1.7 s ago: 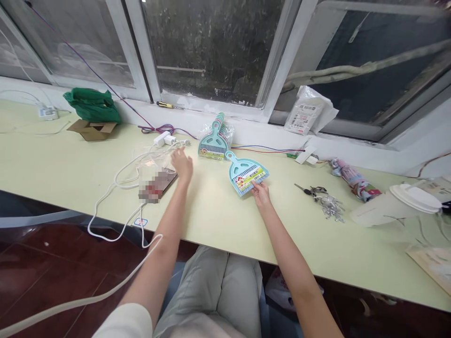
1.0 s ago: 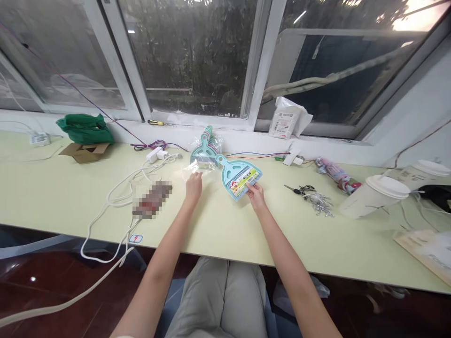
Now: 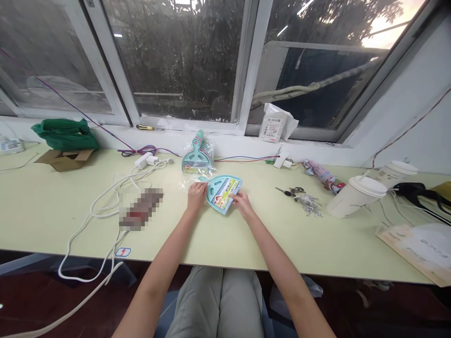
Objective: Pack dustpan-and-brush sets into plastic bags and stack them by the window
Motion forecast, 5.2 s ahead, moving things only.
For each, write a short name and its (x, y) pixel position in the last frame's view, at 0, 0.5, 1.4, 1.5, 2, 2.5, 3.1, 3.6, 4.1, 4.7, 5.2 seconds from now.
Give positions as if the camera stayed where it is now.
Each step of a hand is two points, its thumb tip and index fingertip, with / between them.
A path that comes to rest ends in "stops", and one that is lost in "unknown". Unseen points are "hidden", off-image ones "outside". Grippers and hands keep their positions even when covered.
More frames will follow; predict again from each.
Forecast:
teal mini dustpan: (223, 192) (228, 183) (232, 180) (232, 180) (232, 180) (233, 183) (233, 185) (227, 180) (233, 183) (236, 184) (237, 179)
teal brush with blue bristles: (221, 190) (226, 181) (230, 178) (230, 177) (231, 177) (232, 180) (232, 183) (226, 178) (231, 179) (235, 181) (235, 176)
colorful paper label: (226, 194) (232, 188) (234, 188) (234, 187) (234, 186) (236, 191) (234, 195) (230, 189) (234, 187) (237, 191) (238, 184)
clear plastic bag: (196, 182) (204, 174) (227, 174) (227, 173) (229, 174) (231, 178) (233, 181) (227, 177) (233, 180) (236, 182) (236, 178)
left hand: (208, 187)/(211, 185) (202, 179)/(194, 177) (226, 190)/(222, 182) (227, 191)/(221, 181) (228, 192)/(224, 183) (228, 193)/(221, 181) (224, 191)/(219, 182) (218, 187)/(214, 180) (226, 191)/(218, 181) (232, 196)/(221, 182) (231, 198)/(226, 183)
right hand: (229, 195)/(230, 192) (234, 190)/(236, 187) (237, 189)/(238, 186) (237, 188)/(238, 185) (237, 188)/(238, 185) (243, 186)/(243, 185) (246, 186)/(244, 188) (238, 186)/(238, 185) (240, 186)/(241, 185) (250, 183)/(244, 186) (241, 187)/(243, 185)

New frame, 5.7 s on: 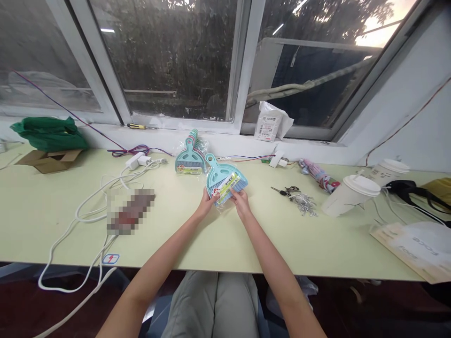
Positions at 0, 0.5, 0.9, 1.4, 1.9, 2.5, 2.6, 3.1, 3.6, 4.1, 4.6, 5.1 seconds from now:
teal mini dustpan: (225, 181) (222, 179) (227, 179) (225, 180) (216, 181) (216, 184) (216, 184) (217, 186) (220, 188) (222, 187) (191, 179) (187, 163)
teal brush with blue bristles: (223, 178) (220, 176) (225, 176) (223, 177) (215, 178) (215, 181) (215, 181) (216, 184) (220, 185) (222, 184) (191, 177) (188, 161)
colorful paper label: (226, 188) (225, 189) (229, 187) (228, 188) (217, 188) (217, 190) (217, 191) (217, 192) (221, 195) (223, 195) (192, 187) (188, 173)
clear plastic bag: (225, 182) (222, 182) (227, 183) (225, 183) (218, 185) (217, 187) (217, 187) (217, 187) (220, 188) (222, 187) (191, 179) (187, 163)
left hand: (220, 194)/(214, 184) (216, 191)/(211, 185) (219, 191)/(218, 184) (217, 192)/(215, 187) (207, 191)/(205, 184) (207, 191)/(206, 186) (207, 191)/(207, 186) (209, 191)/(211, 192) (212, 197)/(211, 193) (213, 196)/(211, 192) (184, 188)/(183, 186) (179, 171)/(171, 165)
right hand: (230, 188)/(232, 185) (228, 191)/(230, 187) (231, 190)/(234, 186) (230, 191)/(232, 186) (241, 194)/(234, 183) (239, 192)/(236, 191) (239, 192)/(236, 191) (233, 194)/(230, 195) (235, 191)/(238, 196) (234, 193)/(241, 188) (207, 188)/(208, 182) (200, 172)/(206, 161)

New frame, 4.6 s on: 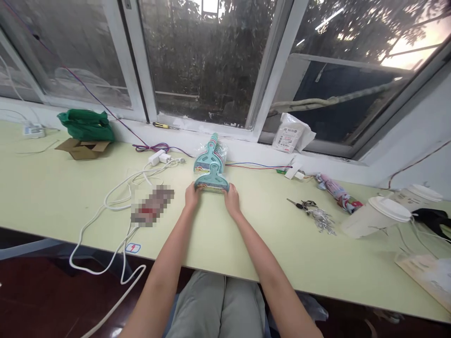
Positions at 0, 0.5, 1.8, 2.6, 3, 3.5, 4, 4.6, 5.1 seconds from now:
teal mini dustpan: (212, 180) (207, 165) (206, 164) (241, 189) (235, 185) (237, 193) (252, 190) (231, 193) (244, 209)
teal brush with blue bristles: (212, 178) (208, 162) (206, 161) (239, 186) (233, 182) (234, 191) (250, 186) (229, 192) (240, 206)
colorful paper label: (211, 189) (207, 174) (205, 171) (241, 199) (242, 192) (244, 200) (256, 196) (309, 214) (309, 214)
clear plastic bag: (212, 180) (207, 165) (206, 163) (248, 191) (249, 190) (245, 189) (196, 187) stops
left hand: (204, 188)/(203, 186) (199, 171)/(191, 165) (193, 176)/(188, 172) (234, 191)/(230, 187) (231, 191)/(224, 183) (219, 184)/(220, 185) unknown
right hand: (226, 191)/(226, 185) (218, 175)/(225, 165) (227, 201)/(225, 199) (248, 198)/(244, 194) (249, 194)/(245, 196) (247, 197)/(250, 193) (256, 196)/(260, 196) (260, 192)/(257, 191) (246, 196)/(244, 199)

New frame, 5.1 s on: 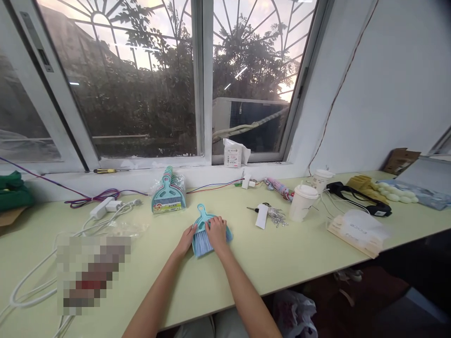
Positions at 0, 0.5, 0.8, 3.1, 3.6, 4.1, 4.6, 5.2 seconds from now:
teal mini dustpan: (209, 234) (189, 224) (180, 240) (181, 242) (182, 242) (183, 240) (189, 237) (219, 235)
teal brush with blue bristles: (206, 232) (222, 227) (229, 225) (229, 221) (229, 221) (229, 221) (226, 227) (218, 235)
left hand: (198, 223)/(202, 225) (177, 221)/(178, 218) (164, 225)/(160, 224) (167, 229)/(168, 226) (166, 229)/(169, 227) (169, 231)/(170, 234) (171, 232)/(171, 235) (197, 232)/(200, 230)
right hand: (208, 221)/(207, 224) (226, 212)/(221, 218) (230, 214)/(225, 214) unknown

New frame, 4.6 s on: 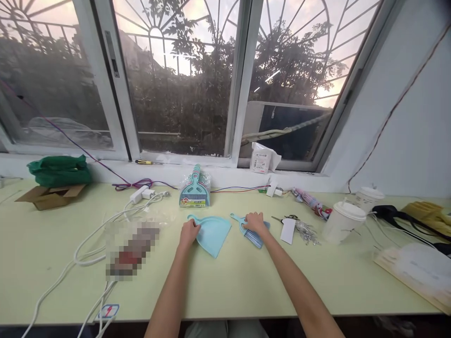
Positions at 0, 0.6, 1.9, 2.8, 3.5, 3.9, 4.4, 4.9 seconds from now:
teal mini dustpan: (213, 234) (243, 238) (224, 222) (222, 221) (224, 221) (226, 219) (231, 218) (232, 217)
teal brush with blue bristles: (250, 231) (242, 237) (224, 222) (222, 220) (222, 219) (224, 217) (229, 216) (230, 215)
colorful paper label: (288, 230) (288, 230) (292, 226) (256, 275) (226, 231) (228, 225) (235, 224) (236, 222)
clear plastic bag: (144, 224) (144, 224) (144, 224) (144, 224) (144, 224) (144, 224) (144, 224) (166, 233)
left hand: (197, 226)/(196, 228) (222, 231)/(225, 229) (221, 222)/(219, 218) (219, 221)/(216, 217) (224, 223)/(220, 218) (225, 226)/(220, 218) (199, 218)/(195, 209) (194, 226)/(203, 222)
right hand: (245, 226)/(246, 223) (232, 232)/(234, 231) (280, 232)/(279, 221) (259, 268)/(251, 260) (229, 224)/(228, 221) (235, 220)/(246, 212) (234, 223)/(237, 220) (236, 222)/(239, 219)

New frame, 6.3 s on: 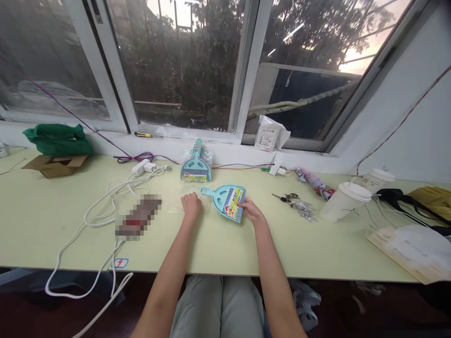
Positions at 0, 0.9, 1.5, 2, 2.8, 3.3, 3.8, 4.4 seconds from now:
teal mini dustpan: (228, 201) (225, 194) (230, 190) (232, 189) (231, 188) (222, 188) (215, 195) (218, 199)
teal brush with blue bristles: (225, 200) (223, 191) (228, 187) (230, 186) (229, 185) (221, 186) (214, 192) (217, 196)
colorful paper label: (235, 204) (228, 199) (233, 196) (234, 195) (233, 194) (224, 194) (215, 200) (219, 207)
clear plastic bag: (185, 200) (202, 181) (223, 181) (231, 182) (234, 189) (224, 191) (217, 201) (222, 201)
left hand: (196, 199)/(197, 200) (203, 185)/(189, 180) (224, 193)/(220, 187) (227, 195)/(225, 190) (226, 203)/(226, 194) (213, 193)/(214, 193) (203, 197)/(206, 196) (212, 208)/(211, 207)

